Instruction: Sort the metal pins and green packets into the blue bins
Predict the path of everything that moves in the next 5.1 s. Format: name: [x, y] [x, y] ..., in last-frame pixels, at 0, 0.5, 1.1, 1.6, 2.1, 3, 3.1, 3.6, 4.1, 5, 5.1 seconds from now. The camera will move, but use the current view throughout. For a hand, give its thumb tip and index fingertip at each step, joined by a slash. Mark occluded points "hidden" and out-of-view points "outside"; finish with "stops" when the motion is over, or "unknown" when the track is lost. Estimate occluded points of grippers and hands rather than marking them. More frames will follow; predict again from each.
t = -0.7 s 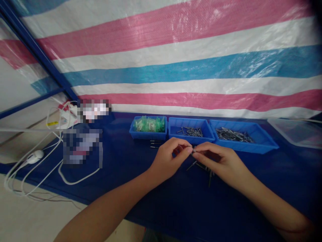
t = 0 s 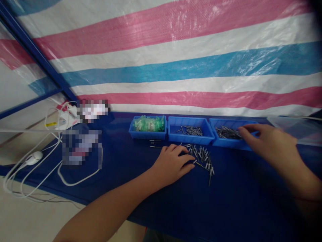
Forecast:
metal pin: [200, 165] [198, 165] [195, 150] [193, 151] [195, 149] [225, 128] hidden hidden hidden hidden hidden
metal pin: hidden hidden hidden hidden hidden hidden hidden [182, 150] [181, 152] [192, 151] [192, 151]
left hand: [195, 167]/[195, 160] [192, 165]/[190, 164] [194, 152]/[195, 145] [193, 150]/[193, 148] [192, 151]/[192, 150] [186, 159]/[186, 157] [186, 161]/[183, 154] [180, 157]/[180, 157] [181, 157]/[179, 154] [193, 158]/[194, 157] [194, 158]/[194, 157]
right hand: [240, 129]/[243, 131] [213, 142]/[210, 143] [197, 156]/[190, 156] [193, 158]/[188, 157] [198, 154]/[198, 152] [230, 132]/[228, 129] [227, 134]/[224, 132] [201, 153]/[198, 152] [194, 160]/[191, 160] [195, 151]/[193, 152] [195, 152]/[194, 153]

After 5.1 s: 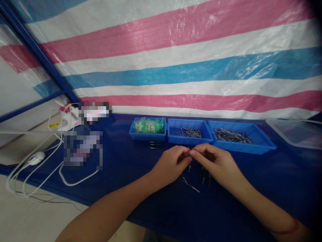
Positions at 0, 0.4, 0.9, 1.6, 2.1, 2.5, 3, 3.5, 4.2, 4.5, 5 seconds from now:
metal pin: [190, 153] [190, 152] [223, 125] hidden hidden hidden hidden hidden hidden hidden hidden
metal pin: [194, 188] [194, 188] [194, 184] [194, 179] [191, 157] [190, 156] [191, 152] [217, 132] hidden hidden hidden
metal pin: hidden hidden hidden hidden [175, 179] [175, 179] [175, 179] [177, 177] [180, 173] [181, 172] [191, 157]
left hand: [192, 159]/[192, 159] [192, 156]/[190, 155] [200, 197]/[201, 169] [196, 179]/[196, 178] [196, 163]/[191, 160] [192, 155]/[189, 154] [190, 152]/[191, 151] [199, 178]/[196, 158] [191, 184]/[190, 168] [183, 175]/[185, 172] [192, 157]/[192, 157]
right hand: [192, 153]/[192, 154] [193, 154]/[190, 153] [230, 133]/[230, 135] [218, 139]/[217, 139] [193, 157]/[191, 162] [190, 158]/[191, 168] [192, 155]/[191, 157] [222, 136]/[221, 139] [224, 136]/[223, 132] [212, 144]/[211, 141] [190, 165]/[187, 164]

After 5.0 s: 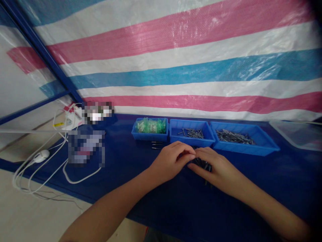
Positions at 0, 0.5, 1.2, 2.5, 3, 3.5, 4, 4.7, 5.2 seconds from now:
metal pin: hidden hidden hidden [181, 163] [188, 153] [193, 152] [190, 151] hidden hidden
metal pin: hidden hidden hidden hidden hidden hidden hidden [186, 163] [192, 151]
left hand: [194, 157]/[195, 157] [193, 154]/[196, 150] [196, 155]/[191, 152] [181, 166]/[181, 164] [184, 156]/[188, 153] [193, 155]/[193, 150] [196, 156]/[191, 155] [183, 165]/[188, 164] [193, 156]/[195, 148]
right hand: [192, 165]/[189, 164] [199, 152]/[197, 151] [200, 154]/[197, 151] [202, 152]/[202, 154] [197, 154]/[195, 153] [196, 154]/[194, 156] [198, 156]/[195, 159] [233, 134]/[233, 134] [194, 156]/[193, 159]

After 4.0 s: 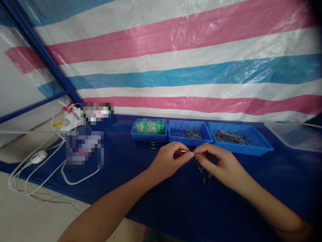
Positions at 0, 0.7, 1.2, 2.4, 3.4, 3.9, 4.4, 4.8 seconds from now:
metal pin: hidden [185, 163] [191, 151] [220, 128] hidden hidden hidden hidden
metal pin: hidden hidden hidden hidden [198, 170] [200, 163] [193, 153] [193, 154]
left hand: [194, 155]/[190, 155] [182, 165]/[186, 164] [191, 155]/[193, 148] [189, 160]/[183, 150] [199, 181]/[201, 177] [196, 168]/[200, 170] [193, 157]/[192, 154] [196, 159]/[196, 158]
right hand: [196, 155]/[194, 158] [230, 134]/[230, 134] [193, 156]/[192, 158] [228, 135]/[227, 137] [222, 138]/[221, 136] [201, 157]/[196, 154] [198, 154]/[194, 153] [196, 155]/[194, 156]

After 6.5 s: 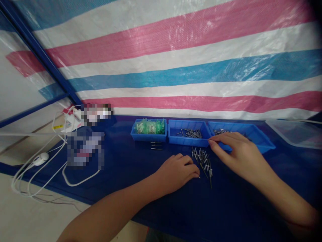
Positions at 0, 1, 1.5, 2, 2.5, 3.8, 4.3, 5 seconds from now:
metal pin: [197, 175] [192, 152] [194, 152] hidden hidden hidden hidden hidden
left hand: [200, 176]/[198, 174] [190, 149]/[191, 151] [192, 154]/[194, 156] [193, 165]/[194, 157] [194, 165]/[193, 163] [190, 157]/[191, 152] [194, 159]/[192, 156] [197, 173]/[194, 163]
right hand: [211, 144]/[209, 144] [193, 156]/[189, 157] [198, 154]/[200, 157] [237, 131]/[242, 132] [219, 139]/[218, 138] [195, 155]/[192, 155] [193, 155]/[192, 154] [231, 132]/[234, 134]

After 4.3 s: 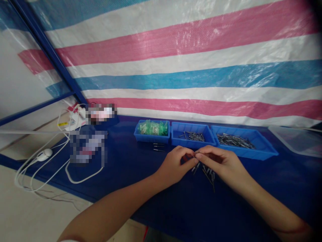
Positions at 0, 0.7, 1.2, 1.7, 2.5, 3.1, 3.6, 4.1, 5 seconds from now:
metal pin: hidden hidden [193, 166] [194, 163] [196, 157] [194, 158] [212, 135] hidden hidden
metal pin: hidden hidden hidden hidden hidden hidden [200, 167] [200, 167] [198, 156]
left hand: [199, 161]/[196, 159] [201, 175]/[197, 165] [192, 168]/[190, 167] [194, 160]/[191, 160] [196, 161]/[196, 163] [197, 162]/[196, 163] [197, 160]/[195, 154] [203, 181]/[202, 165] [197, 159]/[196, 159]
right hand: [197, 158]/[196, 156] [235, 137]/[238, 139] [197, 168]/[192, 166] [199, 166]/[195, 169] [198, 158]/[196, 154] [198, 160]/[195, 159] [222, 141]/[221, 142] [218, 144]/[216, 144] [200, 157]/[198, 157]

